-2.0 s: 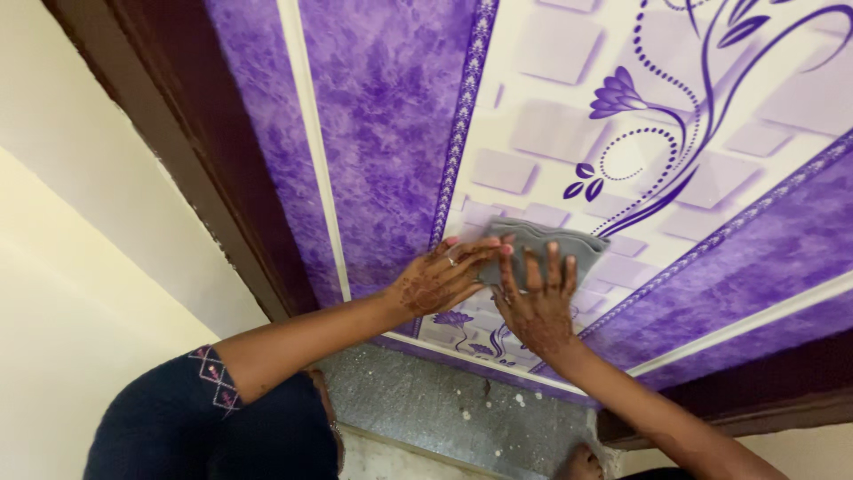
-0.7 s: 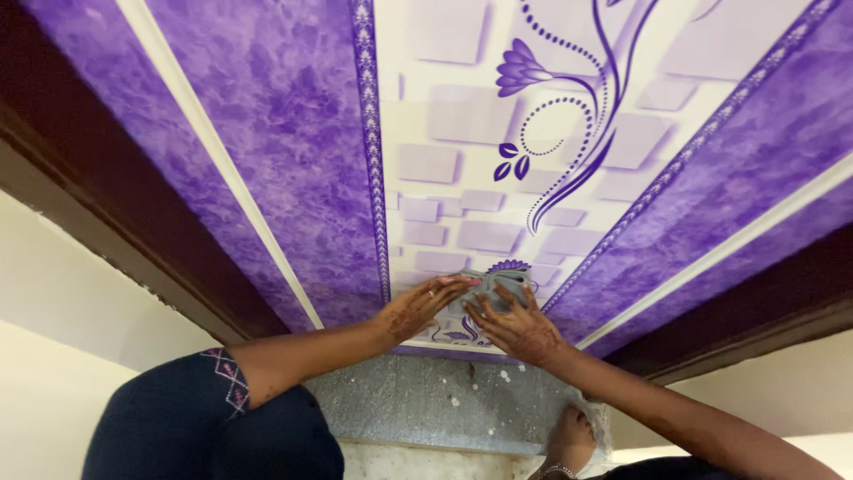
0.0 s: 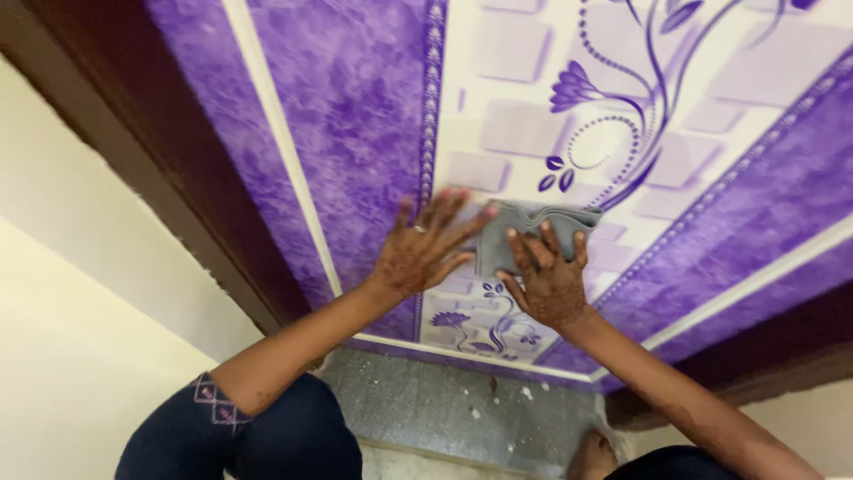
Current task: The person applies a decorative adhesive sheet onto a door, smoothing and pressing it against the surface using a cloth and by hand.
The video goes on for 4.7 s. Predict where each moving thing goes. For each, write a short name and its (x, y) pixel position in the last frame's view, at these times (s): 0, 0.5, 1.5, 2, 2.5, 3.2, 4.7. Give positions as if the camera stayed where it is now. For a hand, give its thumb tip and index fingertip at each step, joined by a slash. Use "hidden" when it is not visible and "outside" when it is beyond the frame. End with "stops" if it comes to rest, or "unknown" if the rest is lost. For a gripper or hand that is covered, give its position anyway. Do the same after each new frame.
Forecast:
grey folded cloth: (533, 237) (434, 274) (579, 314) (611, 224) (616, 125) (457, 261) (465, 322)
left hand: (478, 263)/(493, 217) (406, 261)/(390, 192) (398, 260)/(393, 194) (396, 252)/(394, 188) (420, 270)/(387, 181) (434, 253)/(447, 207) (403, 257)/(388, 198)
right hand: (500, 275)/(512, 237) (438, 322)/(415, 293) (579, 358)/(564, 322) (565, 236)/(577, 213) (583, 164)/(642, 103) (426, 276)/(435, 258) (457, 228)/(490, 213)

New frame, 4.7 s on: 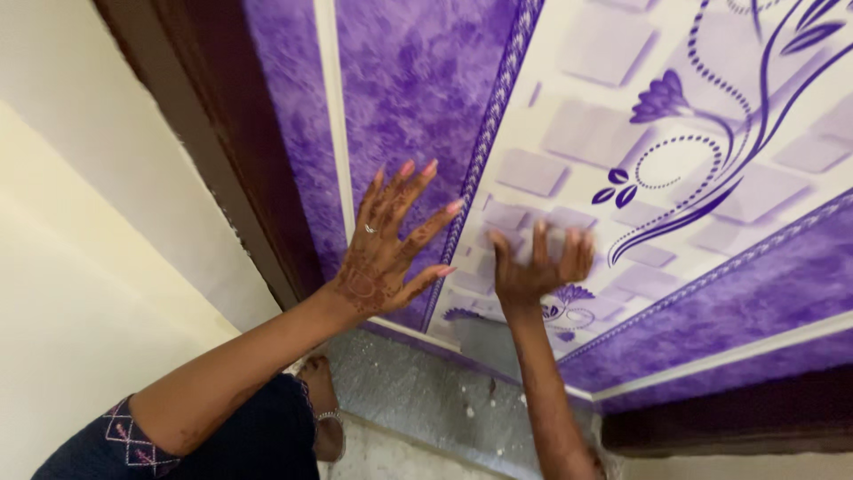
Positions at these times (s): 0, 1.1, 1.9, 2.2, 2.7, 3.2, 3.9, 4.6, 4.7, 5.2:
grey folded cloth: (490, 344) (460, 381) (597, 353) (785, 415) (518, 194) (408, 367) (584, 320) (621, 290) (562, 321) (387, 362)
left hand: (454, 272)/(456, 208) (455, 269)/(483, 225) (487, 279)/(500, 219) (504, 274)/(492, 204) (456, 256)/(449, 186) (449, 248)/(444, 181) (457, 257)/(464, 191) (471, 276)/(494, 217) (470, 275)/(493, 223) (484, 280)/(502, 226)
right hand: (498, 243)/(539, 236) (470, 376)/(491, 372) (640, 372)/(629, 344) (784, 400)/(813, 389) (449, 225)/(485, 176) (418, 370)/(430, 356) (633, 355)/(626, 322) (549, 288)/(607, 272) (523, 315)/(550, 302) (398, 357)/(399, 336)

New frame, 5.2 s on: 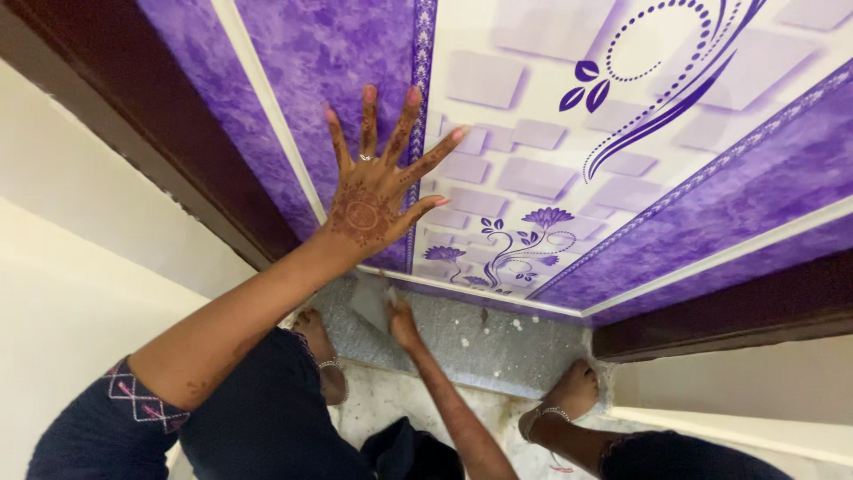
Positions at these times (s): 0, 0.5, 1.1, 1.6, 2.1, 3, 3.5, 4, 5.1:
grey folded cloth: (377, 303) (464, 246) (504, 248) (512, 247) (509, 246) (757, 247) (604, 248) (536, 314) (530, 284)
left hand: (450, 200)/(460, 136) (418, 192)/(411, 113) (447, 222)/(470, 188) (433, 314)/(439, 284) (449, 299)/(484, 267) (429, 265)/(447, 239) (441, 242)/(501, 214) (474, 255)/(519, 211) (462, 239)/(500, 205)
right hand: (388, 297)/(387, 276) (499, 234)/(482, 231) (546, 244)/(528, 232) (554, 244)/(532, 233) (552, 241)/(528, 232) (717, 242)/(757, 220) (540, 246)/(600, 237) (537, 306)/(538, 307) (517, 290)/(533, 291)

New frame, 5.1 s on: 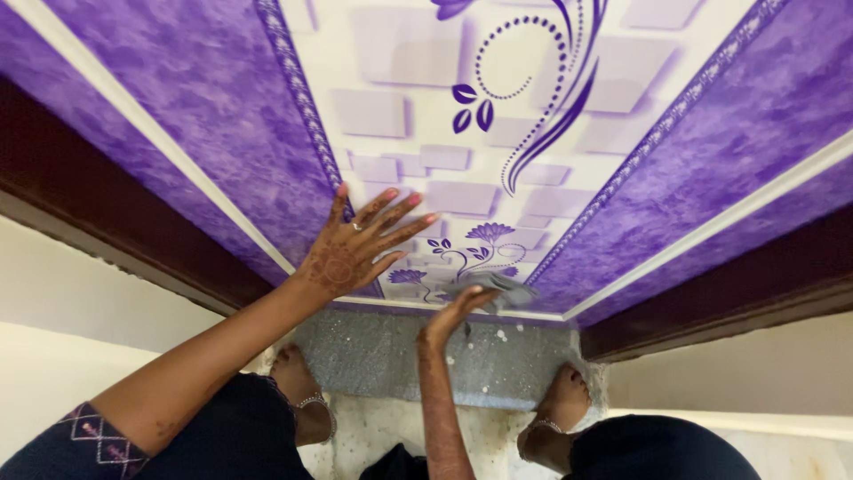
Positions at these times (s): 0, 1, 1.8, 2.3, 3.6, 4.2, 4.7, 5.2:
grey folded cloth: (493, 289) (532, 288) (537, 312) (544, 317) (447, 306) (417, 282) (391, 251) (390, 238)
left hand: (407, 256)/(433, 219) (420, 267)/(448, 221) (413, 256)/(447, 225) (409, 258)/(444, 224) (392, 281)/(425, 231) (396, 295)/(409, 269) (358, 251)/(391, 232) (371, 236)/(393, 220)
right hand: (476, 299)/(501, 295) (564, 304)/(548, 278) (588, 308)/(561, 288) (598, 318)/(566, 286) (494, 300)/(461, 285) (462, 272)/(411, 286) (457, 270)/(393, 244) (475, 273)/(423, 241)

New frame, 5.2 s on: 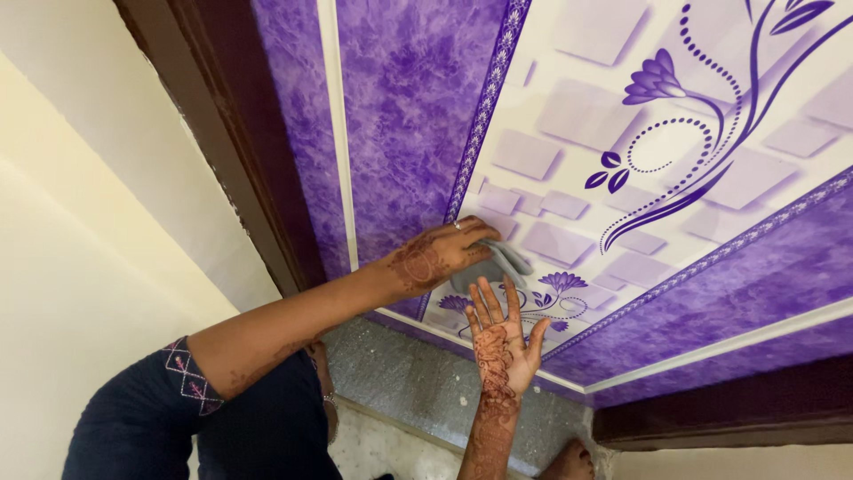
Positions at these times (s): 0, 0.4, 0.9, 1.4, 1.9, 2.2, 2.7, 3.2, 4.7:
grey folded cloth: (488, 267) (490, 275) (519, 272) (727, 56) outside (839, 16) outside outside outside
left hand: (472, 261)/(495, 252) (469, 263)/(496, 254) (497, 270)/(518, 256) (764, 130)/(829, 78) outside outside outside outside (528, 145)/outside
right hand: (553, 320)/(506, 279) (554, 327)/(513, 305) (508, 327)/(515, 288) (628, 103)/(726, 65) (721, 90)/(820, 37) (696, 129)/(777, 81) (709, 195)/(780, 143) (660, 228)/(708, 168) (340, 163)/(346, 61)

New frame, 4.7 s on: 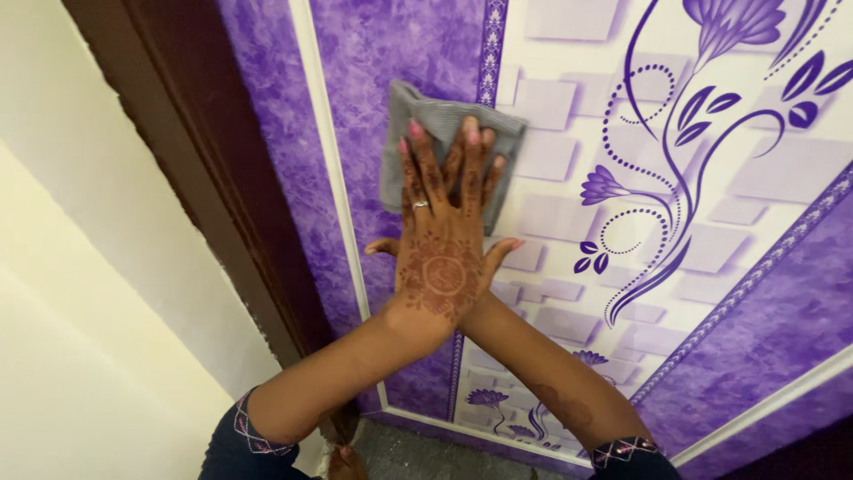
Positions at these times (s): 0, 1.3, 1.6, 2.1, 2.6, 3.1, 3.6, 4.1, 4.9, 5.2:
grey folded cloth: (449, 157) (389, 202) (466, 209) (592, 238) (832, 194) outside outside (737, 453) (706, 407) (728, 243)
left hand: (514, 245)/(507, 147) (482, 258)/(441, 192) (546, 269)/(521, 201) (609, 273)/(620, 219) (697, 381)/(751, 341) (670, 337)/(728, 293) (662, 333)/(717, 287) (660, 328)/(712, 282) (622, 399)/(679, 356) (611, 397)/(665, 362)
right hand: (370, 279)/(371, 208) (371, 266)/(373, 202) (434, 272)/(450, 202) (542, 289)/(581, 219) (780, 219)/(839, 161) outside (797, 381)/outside (699, 429)/(747, 448) (663, 392)/(707, 392) (655, 277)/(716, 260)

